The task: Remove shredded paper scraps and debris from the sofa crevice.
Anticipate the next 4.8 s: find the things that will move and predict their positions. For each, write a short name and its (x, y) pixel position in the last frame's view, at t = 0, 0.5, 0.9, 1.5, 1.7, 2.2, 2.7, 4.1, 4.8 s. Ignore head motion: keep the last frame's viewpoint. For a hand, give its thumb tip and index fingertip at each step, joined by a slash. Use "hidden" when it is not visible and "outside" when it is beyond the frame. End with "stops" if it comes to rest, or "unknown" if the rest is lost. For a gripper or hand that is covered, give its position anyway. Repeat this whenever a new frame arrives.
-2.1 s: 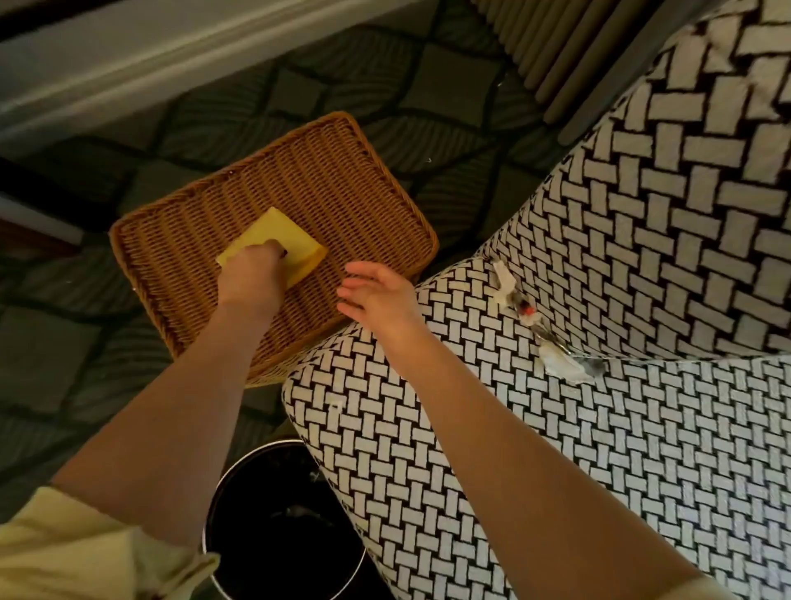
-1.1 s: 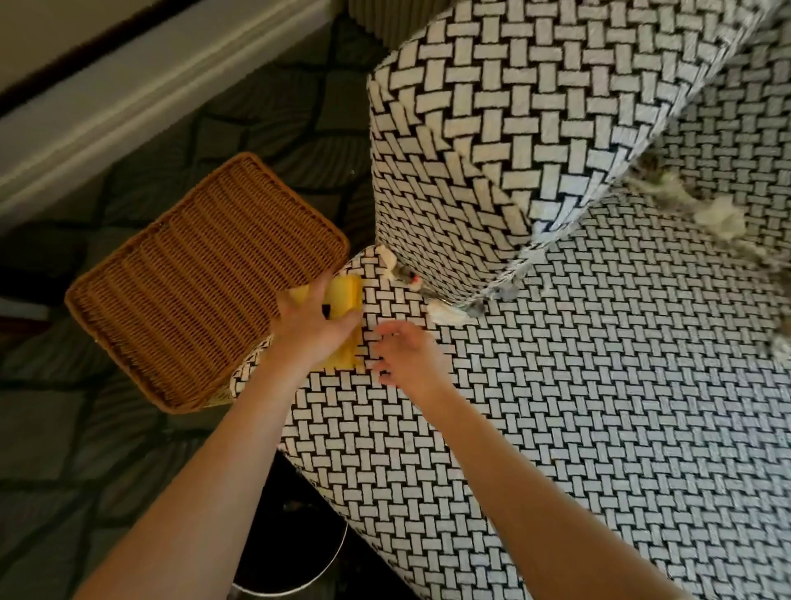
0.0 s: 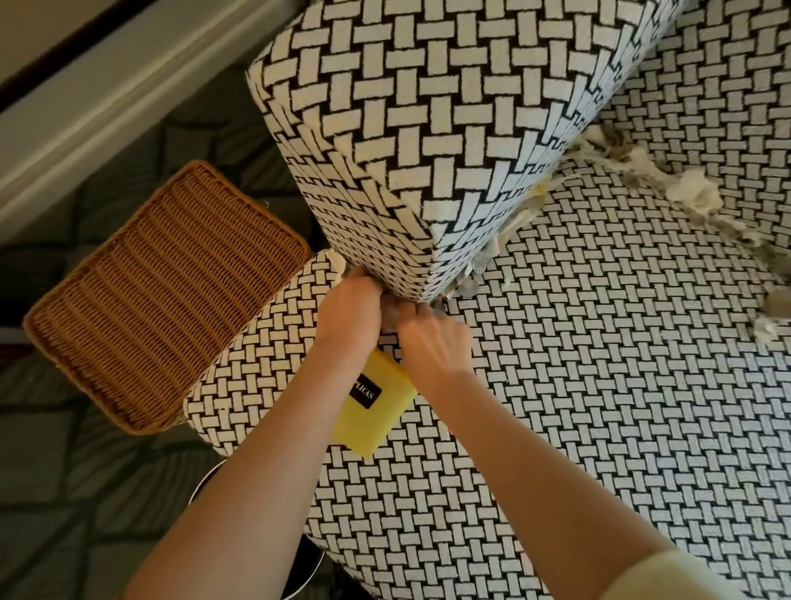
left hand: (384, 286)/(380, 284) (387, 293)/(390, 301) (365, 289)/(373, 298) (362, 299)/(377, 298) (377, 288)/(393, 295) (352, 268)/(355, 258) (359, 272)/(357, 268) (390, 294)/(400, 294) (436, 315)/(447, 306)
right hand: (415, 369)/(414, 341) (411, 344)/(414, 342) (395, 322)/(398, 298) (388, 305)/(380, 306) (373, 313)/(359, 303) (439, 305)/(435, 298) (436, 294)/(440, 297) (438, 300)/(444, 279) (469, 285)/(479, 240)

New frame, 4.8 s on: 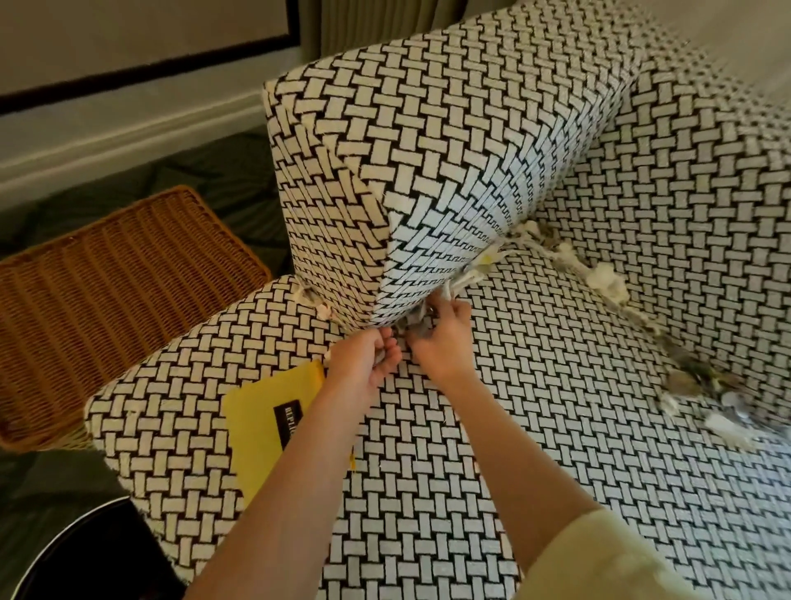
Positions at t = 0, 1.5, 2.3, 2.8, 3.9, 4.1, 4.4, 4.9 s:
yellow pouch with black label: (282, 427) (282, 427) (282, 427) (282, 427) (302, 411) (300, 406) (295, 400) (248, 419)
handful of coins: hidden (405, 360) (406, 354) (395, 375) (358, 395) (341, 398) hidden hidden
left hand: (383, 346)/(395, 335) (394, 342)/(418, 336) (405, 333)/(419, 324) (389, 348)/(397, 335) (337, 406)/(257, 364) (326, 405)/(256, 363) (311, 386)/(244, 354) (308, 396)/(237, 363)
right hand: (418, 326)/(432, 290) (413, 328)/(406, 342) (438, 298)/(436, 289) (414, 351)/(406, 352) (347, 386)/(333, 379) (327, 381)/(303, 381) (328, 374)/(306, 356) (348, 362)/(324, 348)

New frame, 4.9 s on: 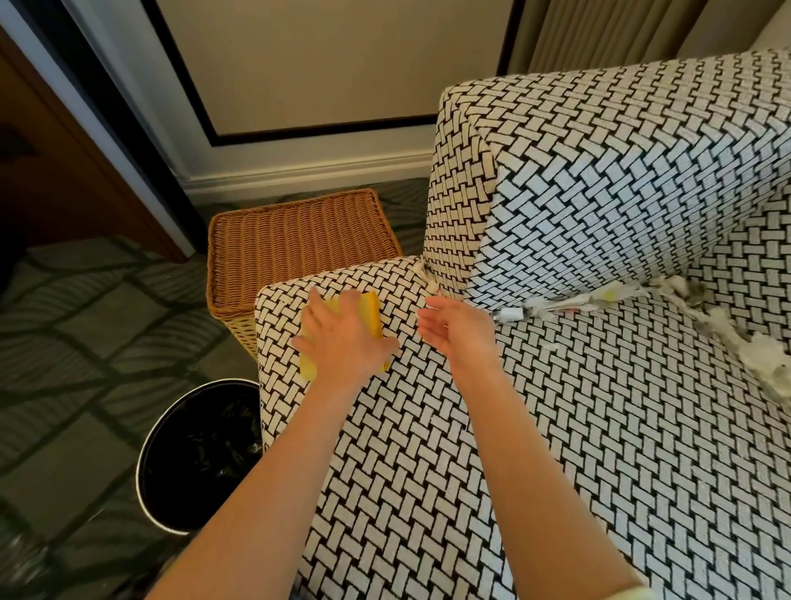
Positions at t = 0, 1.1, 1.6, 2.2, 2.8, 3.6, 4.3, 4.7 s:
wad of paper scraps with pink bit: hidden (437, 319) (430, 322) (434, 315) (434, 308) (439, 304) (454, 322) (461, 321)
left hand: (396, 338)/(357, 292) (444, 286)/(429, 257) (447, 295)/(421, 247) (435, 282)/(426, 275) (438, 275)/(433, 300) (460, 315)/(442, 269) (469, 324)/(464, 299) (450, 310)/(458, 318)
right hand: (437, 317)/(422, 301) (430, 323)/(446, 317) (435, 319)/(447, 316) (441, 318)/(445, 315) (441, 320)/(445, 320) (447, 326)/(463, 320) (447, 337)/(464, 316) (472, 329)/(470, 315)

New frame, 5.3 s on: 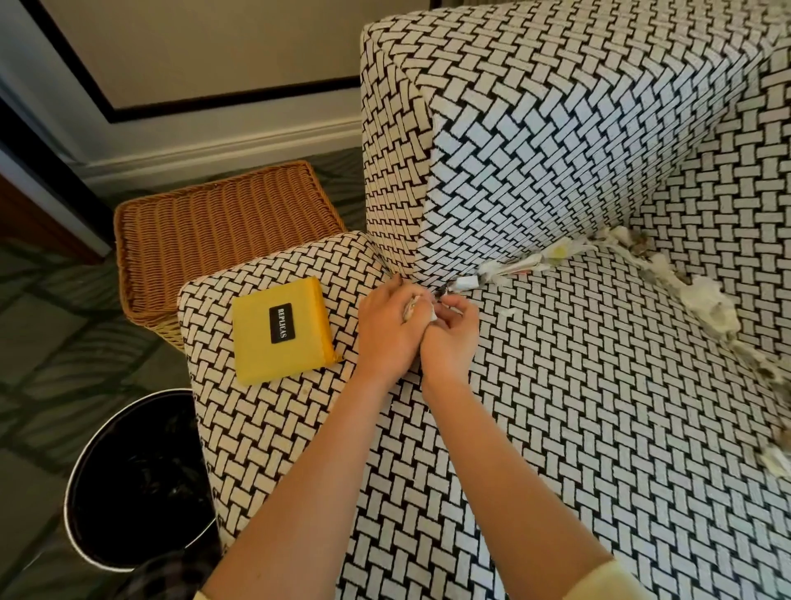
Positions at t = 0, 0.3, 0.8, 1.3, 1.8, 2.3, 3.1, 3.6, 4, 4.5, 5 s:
wad of paper scraps with pink bit: (418, 308) (425, 302) (415, 305) (432, 307) (424, 298) (434, 298) (394, 320) (392, 326) (391, 317) (297, 295) (154, 351)
left hand: (426, 295)/(437, 301) (422, 303)/(424, 298) (422, 296)/(419, 293) (431, 306)/(420, 294) (416, 283)/(422, 286) (464, 293)/(454, 289) (406, 317)/(399, 304) (402, 312)/(391, 306) (391, 304)/(394, 298) (276, 302)/(298, 300) (126, 371)/(148, 366)
right hand: (421, 318)/(438, 296) (448, 320)/(450, 297) (433, 291)/(466, 284) (446, 284)/(459, 291) (433, 290)/(429, 295) (455, 321)/(454, 293) (511, 316)/(499, 310) (401, 300)/(394, 297) (400, 300)/(393, 294) (298, 306)/(290, 304) (135, 388)/(122, 385)

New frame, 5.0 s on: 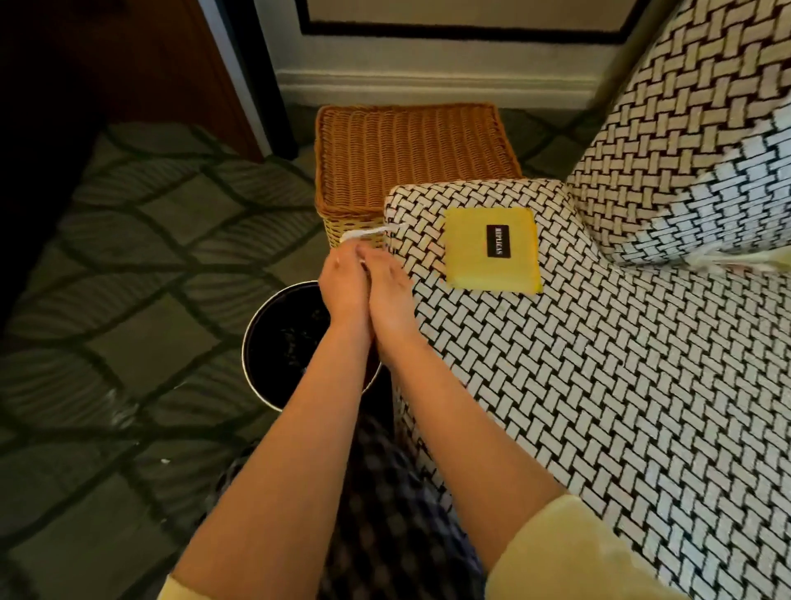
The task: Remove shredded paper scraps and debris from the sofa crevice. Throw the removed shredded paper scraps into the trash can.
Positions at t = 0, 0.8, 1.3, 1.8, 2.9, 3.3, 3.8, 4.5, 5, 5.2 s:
wad of paper scraps with pink bit: (363, 238) (326, 326) (312, 347) stops
bunch of white paper strips: (724, 260) (724, 260) (724, 260) (724, 260) (724, 260) (709, 258) (698, 270) (716, 269) (732, 278) (728, 274)
left hand: (356, 245)/(373, 246) (301, 309)/(319, 318) (355, 232)/(369, 220) (559, 214)/(582, 204) (611, 278)/(610, 269) (708, 291)/(684, 264) (729, 288)/(732, 252) (733, 281)/(691, 268) (751, 269)/(689, 259) (745, 273)/(709, 253)
right hand: (358, 261)/(344, 256) (343, 325)/(332, 332) (383, 263)/(364, 254) (601, 248)/(585, 229) (626, 270)/(622, 275) (724, 274)/(760, 237) (733, 266)/(721, 244) (774, 282)/(760, 253) outside/(781, 260) outside

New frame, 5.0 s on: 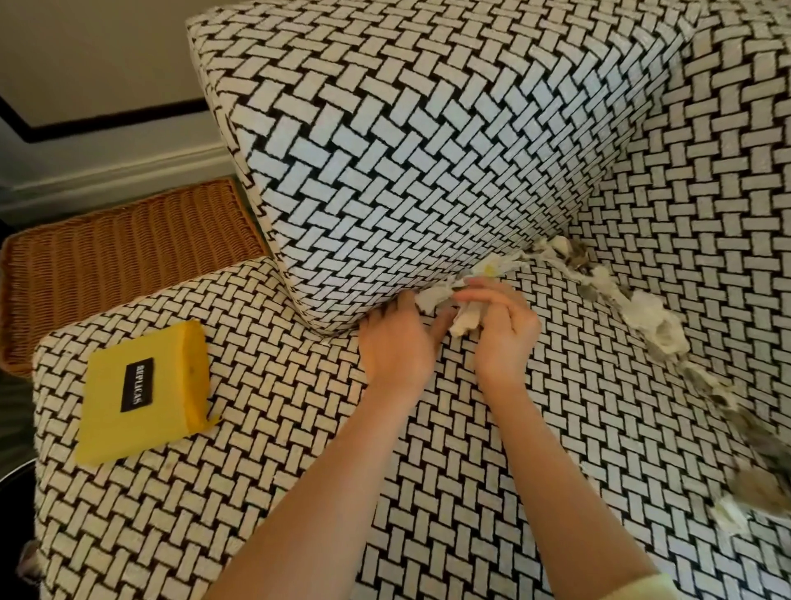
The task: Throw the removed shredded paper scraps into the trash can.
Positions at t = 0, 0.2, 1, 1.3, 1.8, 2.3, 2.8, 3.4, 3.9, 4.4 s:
bunch of white paper strips: (450, 307) (450, 300) (441, 303) (447, 303) (454, 317) (440, 310) (405, 332) (434, 397) (364, 405) (288, 426)
left hand: (450, 299)/(410, 298) (447, 305)/(419, 289) (425, 301)/(418, 300) (434, 296)/(420, 292) (414, 295)/(413, 299) (406, 293)/(401, 296) (390, 330)/(400, 342) (425, 334)/(455, 321) (375, 350)/(370, 378) (308, 357)/(292, 367)
right hand: (486, 305)/(456, 290) (485, 291)/(482, 268) (453, 297)/(455, 293) (471, 308)/(466, 297) (493, 314)/(478, 314) (474, 306)/(469, 305) (427, 319)/(409, 326) (435, 310)/(412, 301) (379, 323)/(363, 315) (337, 315)/(336, 313)

